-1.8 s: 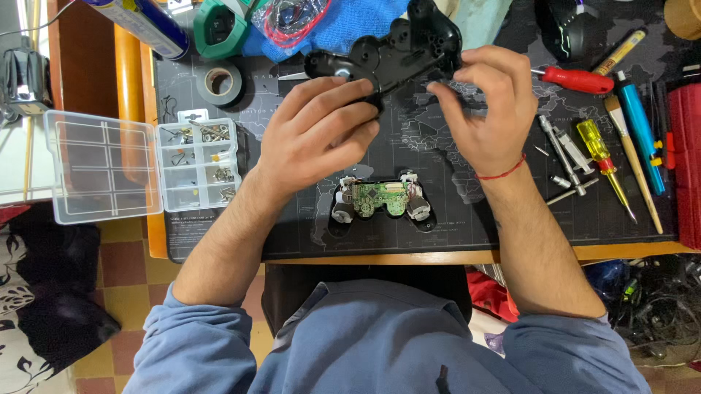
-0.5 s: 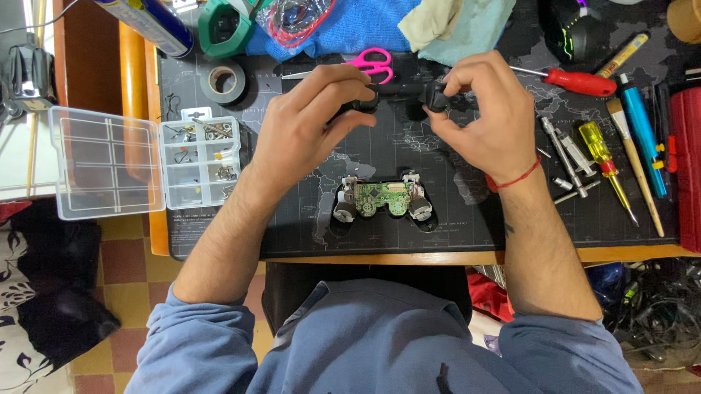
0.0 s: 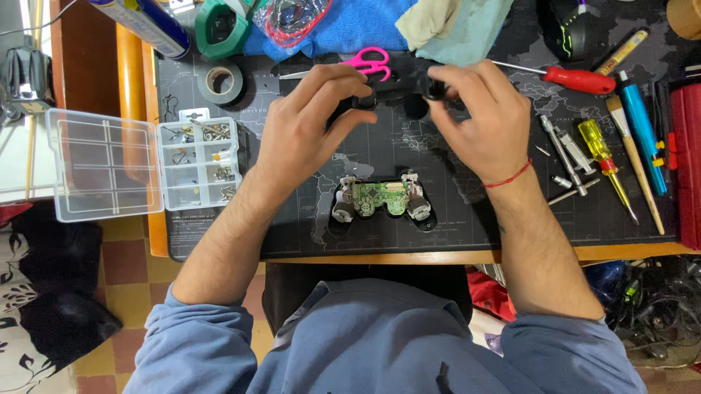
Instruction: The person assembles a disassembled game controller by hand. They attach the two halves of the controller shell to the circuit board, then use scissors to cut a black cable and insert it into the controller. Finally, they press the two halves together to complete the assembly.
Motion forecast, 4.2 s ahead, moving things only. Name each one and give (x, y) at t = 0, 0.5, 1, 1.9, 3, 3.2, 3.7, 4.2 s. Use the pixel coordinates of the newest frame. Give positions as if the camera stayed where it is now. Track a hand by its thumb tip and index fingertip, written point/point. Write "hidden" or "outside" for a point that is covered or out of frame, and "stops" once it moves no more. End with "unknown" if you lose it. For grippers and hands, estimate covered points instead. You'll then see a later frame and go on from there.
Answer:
black controller back shell: (394, 88) (387, 61) (373, 67) (383, 97) stops
left hand: (375, 110)/(363, 89) (357, 106)/(349, 86) (347, 100)/(339, 90) (351, 112)/(341, 112) (351, 112)/(339, 111) (352, 112)/(339, 112) (352, 112)/(335, 112) (351, 120)/(339, 110)
right hand: (440, 86)/(433, 73) (425, 81)/(447, 42) (411, 95)/(405, 83) (426, 112)/(414, 98) (422, 114)/(415, 108) (424, 112)/(416, 109) (416, 132)/(406, 90) (409, 137)/(408, 95)

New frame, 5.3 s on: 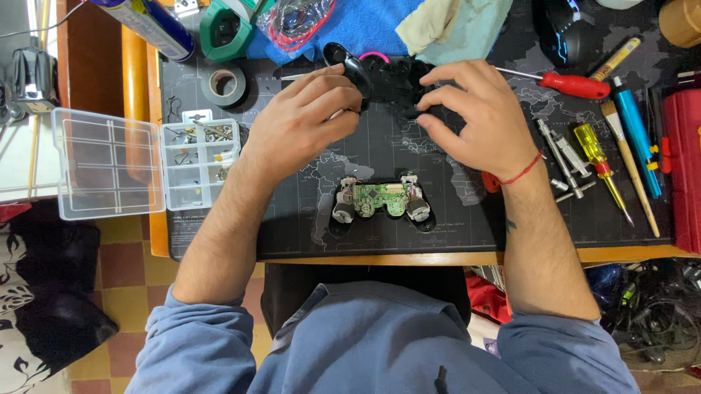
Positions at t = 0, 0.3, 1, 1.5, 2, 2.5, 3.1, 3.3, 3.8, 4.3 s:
black controller back shell: (386, 83) (387, 83) (391, 82) (396, 73) (400, 68) (407, 74) (396, 86) (393, 95) (389, 143) (386, 173)
left hand: (353, 102)/(347, 120) (353, 105)/(346, 120) (360, 108)/(346, 105) (363, 107)/(344, 107) (364, 108)/(357, 116) (375, 119)/(358, 121) (372, 108)/(354, 93) (367, 110)/(352, 92) (364, 121)/(350, 111) (356, 154)/(350, 146)
right hand: (420, 113)/(424, 110) (418, 120)/(430, 112) (417, 109)/(436, 87) (422, 91)/(451, 79) (439, 86)/(461, 91) (463, 82)/(458, 91) (447, 82)/(445, 81) (441, 97)/(439, 86) (427, 127)/(429, 108) (420, 159)/(416, 140)

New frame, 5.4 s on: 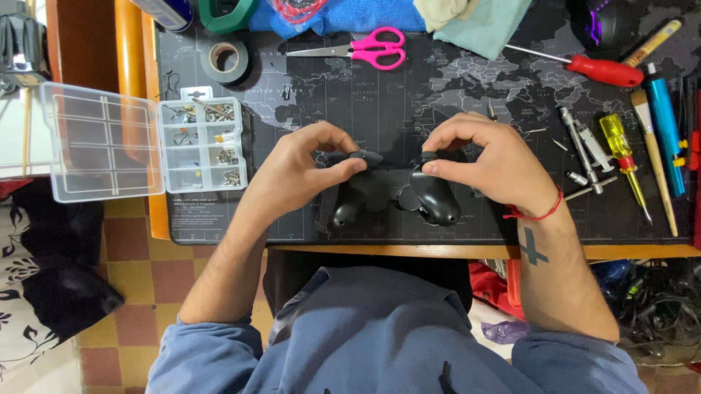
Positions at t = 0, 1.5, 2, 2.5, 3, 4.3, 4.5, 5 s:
black controller back shell: (392, 186) (395, 123) (390, 130) (392, 178) (391, 179) (390, 186) stops
left hand: (362, 166)/(354, 150) (364, 153)/(349, 128) (365, 141)/(351, 112) (361, 159)/(356, 152) (362, 161)/(357, 152) (357, 167)/(353, 152) (357, 173)/(351, 156) (356, 174)/(350, 158)
right hand: (428, 170)/(428, 151) (437, 116)/(448, 103) (432, 118)/(446, 101) (426, 166)/(425, 151) (424, 169)/(420, 153) (422, 170)/(423, 152) (420, 173)/(422, 153) (418, 174)/(421, 157)

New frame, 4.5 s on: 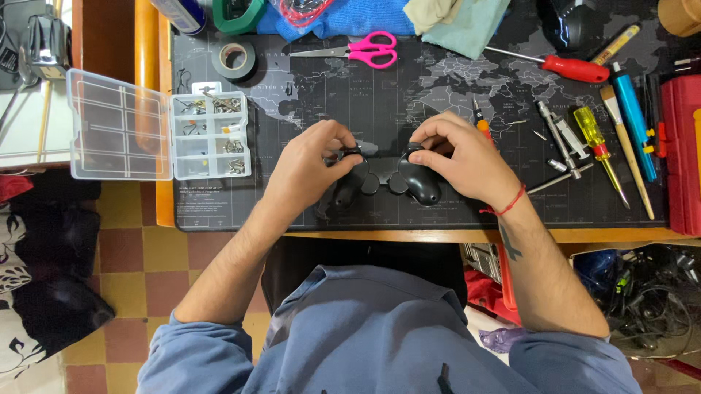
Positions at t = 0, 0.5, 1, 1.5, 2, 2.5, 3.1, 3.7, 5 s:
black controller back shell: (384, 172) (384, 173) (384, 173) (383, 174) (383, 174) (383, 174) (383, 175) (390, 131) (398, 138)
left hand: (354, 159)/(349, 143) (354, 159)/(349, 144) (356, 158)/(351, 143) (355, 159)/(350, 143) (357, 161)/(351, 143) (359, 159)/(352, 144) (357, 162)/(350, 139) (358, 104)/(346, 93) (358, 160)/(357, 167)
right hand: (413, 160)/(414, 142) (411, 160)/(414, 145) (412, 161)/(414, 146) (412, 164)/(415, 148) (411, 161)/(413, 146) (410, 160)/(412, 145) (412, 163)/(414, 148) (421, 110)/(421, 99) (440, 147)/(446, 138)

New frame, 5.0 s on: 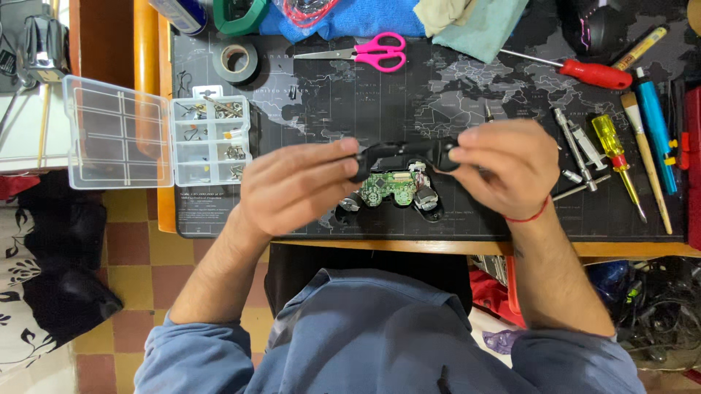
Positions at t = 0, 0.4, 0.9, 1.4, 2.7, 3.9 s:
black controller back shell: (403, 154) (394, 160) (397, 179) (393, 159) (385, 181) (386, 186)
left hand: (359, 178)/(359, 187) (338, 216)/(349, 223) (358, 174)/(345, 153) (360, 142)/(347, 137) (356, 171)/(352, 151) (355, 170)/(351, 152)
right hand: (447, 161)/(454, 153) (470, 170)/(456, 178) (434, 164)/(448, 140) (423, 141)/(421, 138) (414, 167)/(419, 147) (416, 170)/(421, 153)

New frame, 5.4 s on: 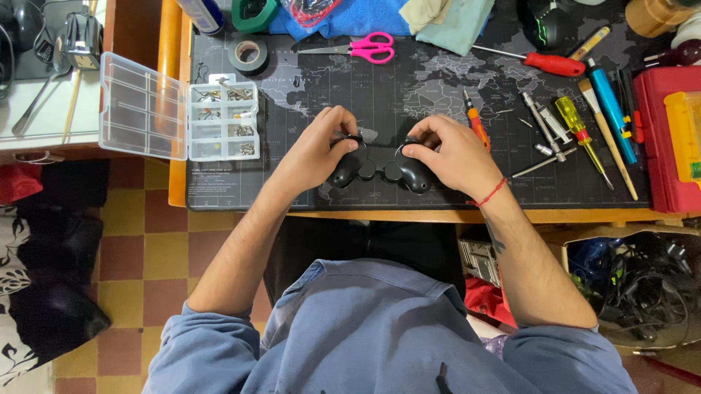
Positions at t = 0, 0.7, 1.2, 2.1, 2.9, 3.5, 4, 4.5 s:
black controller back shell: (381, 161) (380, 160) (381, 161) (384, 152) (391, 138) (396, 117) (392, 84) (389, 89)
left hand: (355, 141)/(352, 130) (353, 137)/(346, 134) (353, 141)/(348, 139) (355, 126)/(348, 117) (359, 116)/(355, 108) (360, 100)/(359, 83) (347, 98)/(350, 71) (352, 108)/(360, 115)
right hand: (407, 153)/(412, 136) (404, 146)/(411, 133) (405, 144)/(411, 130) (412, 130)/(415, 125) (419, 119)/(419, 118) (431, 100)/(429, 93) (429, 88)/(433, 77) (419, 100)/(421, 101)

